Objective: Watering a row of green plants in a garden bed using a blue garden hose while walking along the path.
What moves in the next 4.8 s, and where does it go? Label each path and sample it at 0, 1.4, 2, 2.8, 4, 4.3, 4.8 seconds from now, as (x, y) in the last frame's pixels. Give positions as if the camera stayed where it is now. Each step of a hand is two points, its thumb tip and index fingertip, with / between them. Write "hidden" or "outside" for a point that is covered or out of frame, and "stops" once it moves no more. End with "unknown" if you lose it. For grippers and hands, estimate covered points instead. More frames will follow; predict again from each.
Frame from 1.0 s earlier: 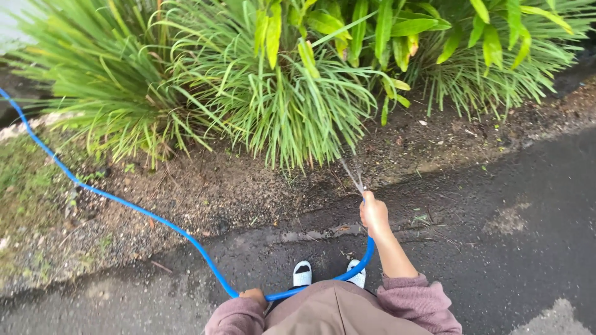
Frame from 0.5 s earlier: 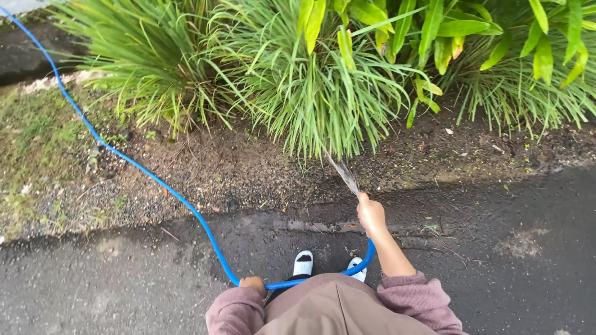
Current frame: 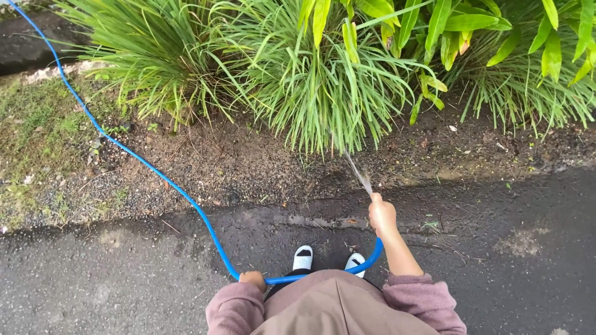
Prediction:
blue garden hose: (284, 280) (289, 274) (289, 274) (289, 274) (318, 265) (340, 260) (353, 252)
left hand: (263, 282)/(260, 282) (268, 276)/(265, 276) (267, 277)/(265, 277) (267, 278)/(265, 277) (288, 259)/(283, 255) (302, 256)/(296, 252) (307, 258)/(299, 259)
right hand: (372, 194)/(376, 211) (396, 205)/(399, 224) (387, 204)/(389, 224) (382, 205)/(386, 223) (468, 243)/(455, 256) (486, 248)/(473, 261) (479, 225)/(473, 242)

